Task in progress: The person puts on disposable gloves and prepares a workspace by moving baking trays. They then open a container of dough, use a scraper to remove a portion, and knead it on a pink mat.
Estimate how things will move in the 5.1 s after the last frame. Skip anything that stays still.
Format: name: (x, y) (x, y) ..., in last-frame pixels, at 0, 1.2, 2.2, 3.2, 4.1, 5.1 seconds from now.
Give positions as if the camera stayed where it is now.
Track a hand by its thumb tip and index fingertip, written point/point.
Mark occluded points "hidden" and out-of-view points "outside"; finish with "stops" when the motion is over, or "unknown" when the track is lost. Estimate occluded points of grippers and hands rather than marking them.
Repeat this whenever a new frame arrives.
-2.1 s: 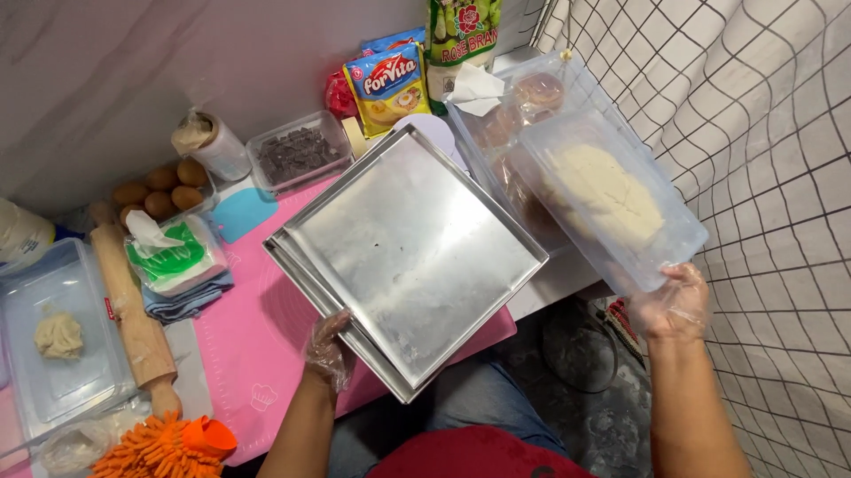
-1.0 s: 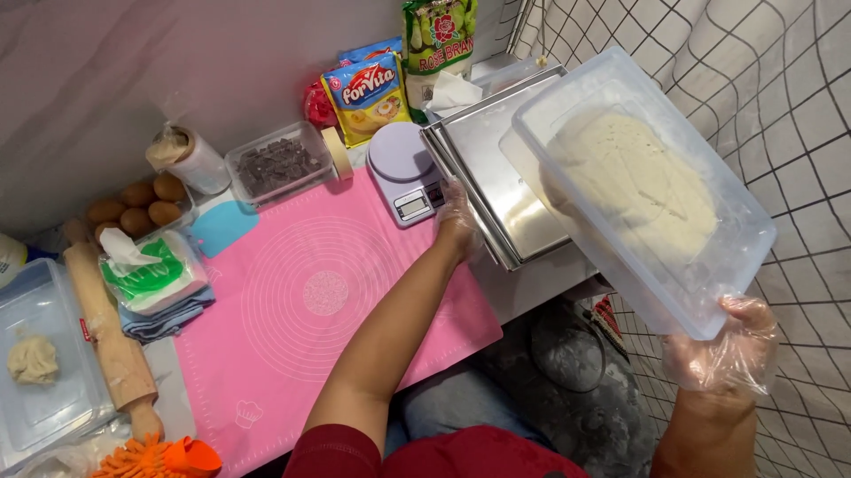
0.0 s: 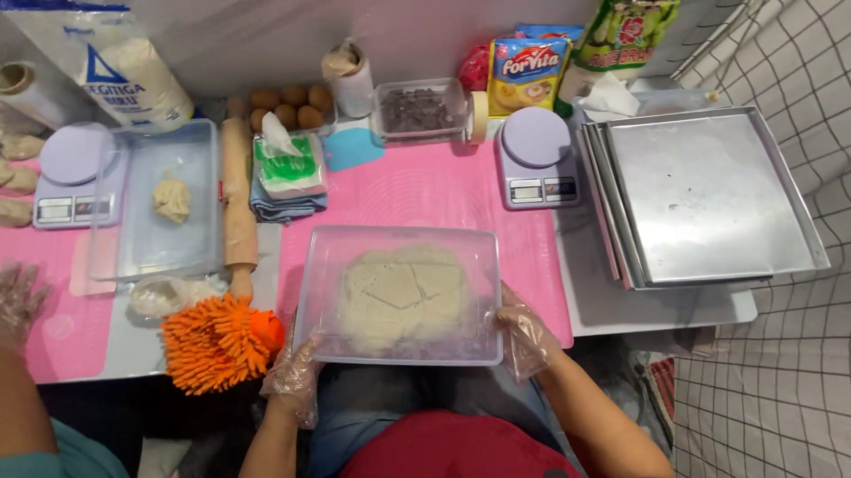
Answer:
clear plastic dough container: (400, 296) (404, 305) (404, 304) (406, 305) (399, 318) (403, 303)
clear plastic container lid: (400, 293) (405, 305) (406, 304) (407, 305) (416, 315) (612, 334)
large lump of dough: (403, 296) (407, 306) (406, 306) (400, 315) (397, 318) (402, 304)
left hand: (319, 335)/(300, 315) (343, 253)/(326, 259) (351, 257)/(338, 258) (348, 254)/(334, 254) (332, 257)/(346, 262) (324, 318)/(323, 307)
right hand: (491, 316)/(481, 270) (431, 220)/(457, 228) (434, 210)/(465, 229) (366, 253)/(383, 244) (392, 254)/(412, 255) (693, 329)/(671, 299)

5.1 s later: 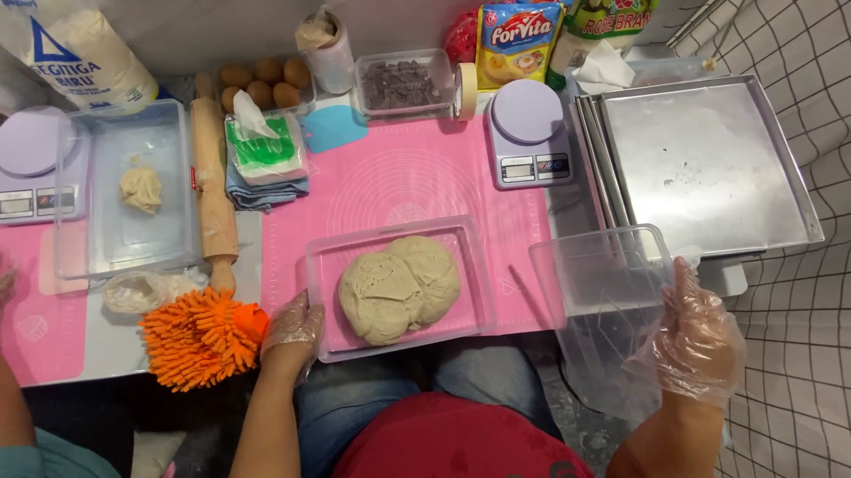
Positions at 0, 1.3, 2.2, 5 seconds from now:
clear plastic dough container: (399, 287) (248, 322) (286, 324) hidden
clear plastic container lid: (614, 319) (407, 270) (316, 289) hidden
large lump of dough: (399, 288) (258, 317) (294, 319) hidden
green tissue pack with folded blue cloth: (266, 155) (266, 155) (266, 155) (637, 43)
left hand: (318, 304)/(317, 292) (229, 411)/(217, 380) (268, 412)/(245, 389) unknown
right hand: (695, 312)/(675, 283) (456, 230)/(470, 202) (365, 183)/(367, 191) (655, 35)/(636, 43)

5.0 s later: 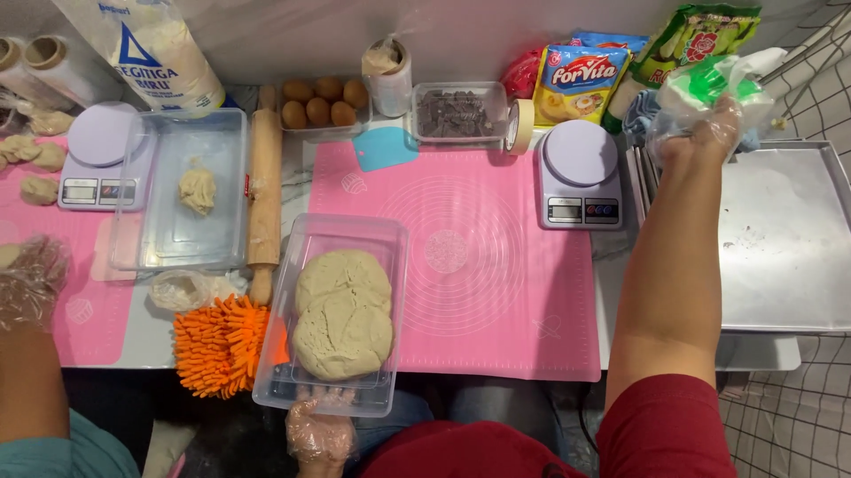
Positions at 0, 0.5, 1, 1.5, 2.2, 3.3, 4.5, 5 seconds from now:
clear plastic dough container: hidden (339, 290) (335, 233) (339, 224) (329, 220) stops
large lump of dough: hidden (348, 290) (343, 234) (345, 228) (340, 223) (340, 223) (331, 211) (330, 209)
right hand: (726, 95)/(703, 100) (711, 125)/(706, 142) (540, 209)/(548, 191) (412, 263)/(412, 239) (471, 249)/(469, 239) (536, 201)/(605, 170) (338, 277)/(324, 227) (340, 265)/(337, 236)

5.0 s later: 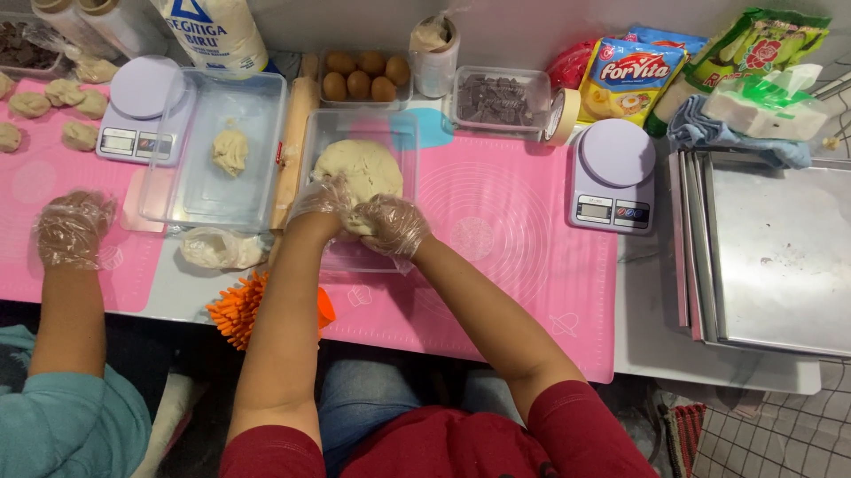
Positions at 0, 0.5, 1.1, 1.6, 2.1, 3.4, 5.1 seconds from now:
blue dough scraper: (424, 127) (424, 127) (424, 127) (424, 127) (424, 127) (424, 127) (426, 149)
left hand: (354, 199)/(340, 187) (347, 178)/(342, 176) (236, 297)/(252, 227) (276, 281)/(283, 231) (306, 303)/(288, 254) (459, 345)/(472, 337) (390, 276)/(394, 279)
right hand: (362, 237)/(361, 208) (370, 218)/(380, 192) (376, 237)/(370, 211) (403, 246)/(427, 191) (378, 336)/(378, 319) (517, 261)/(518, 218) (427, 158)/(417, 117)

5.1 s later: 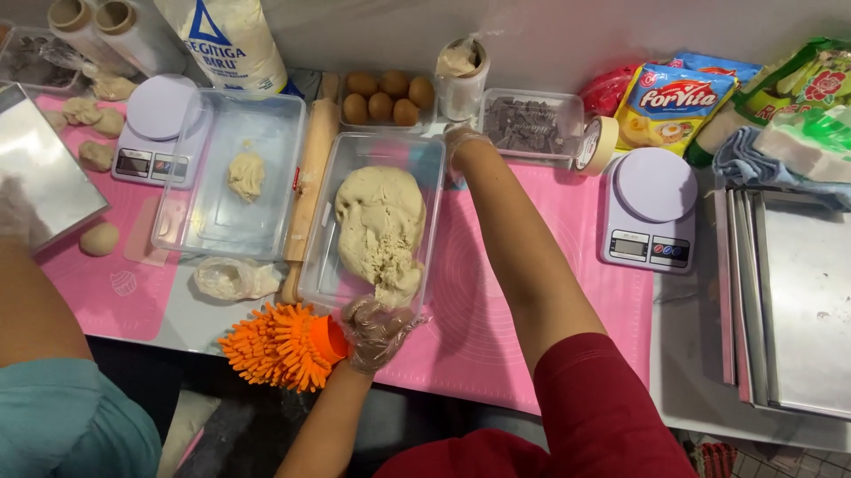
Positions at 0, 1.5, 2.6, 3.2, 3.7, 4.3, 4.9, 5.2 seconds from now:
large lump of dough: (380, 228) (380, 228) (380, 208) (385, 223) stops
small portion of dough: hidden hidden (381, 245) (374, 292) (545, 330) (491, 322) (509, 331) (509, 331)
blue dough scraper: (452, 175) (593, 346) (628, 345) (646, 355) stops
left hand: (411, 307)/(416, 314) (394, 289)/(371, 272) (392, 244)/(375, 230) (398, 312)/(397, 281) (457, 370)/(436, 303) (473, 313)/(473, 281) (418, 294)/(436, 299) (439, 328)/(438, 284)
right hand: (452, 184)/(443, 140) (588, 368)/(597, 326) (621, 337)/(666, 303) (587, 334)/(563, 291) (552, 307)/(562, 297) (458, 334)/(461, 297) (597, 387)/(582, 356) outside

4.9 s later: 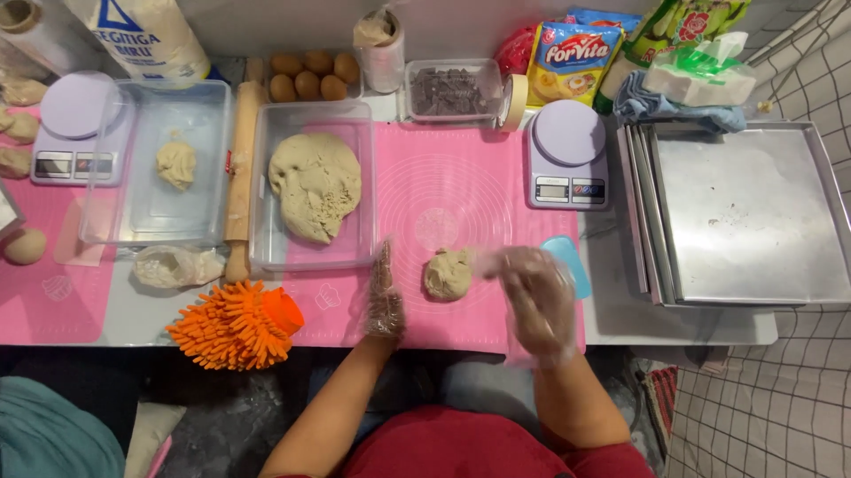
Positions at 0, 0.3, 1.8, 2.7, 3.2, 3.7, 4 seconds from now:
small portion of dough: (448, 274) (448, 274) (421, 273) (446, 238) (441, 228) (447, 241) (444, 243)
left hand: (363, 256)/(379, 255) (388, 286)/(382, 245) (392, 276)/(392, 241) (365, 272)/(386, 250) (370, 271)/(390, 251) (399, 287)/(400, 255) (400, 282)/(384, 247)
right hand: (512, 289)/(499, 266) (506, 401)/(496, 366) (414, 292)/(412, 263) (450, 231)/(461, 207) (435, 236)/(444, 213) (438, 244)/(447, 247) (453, 245)/(457, 211)

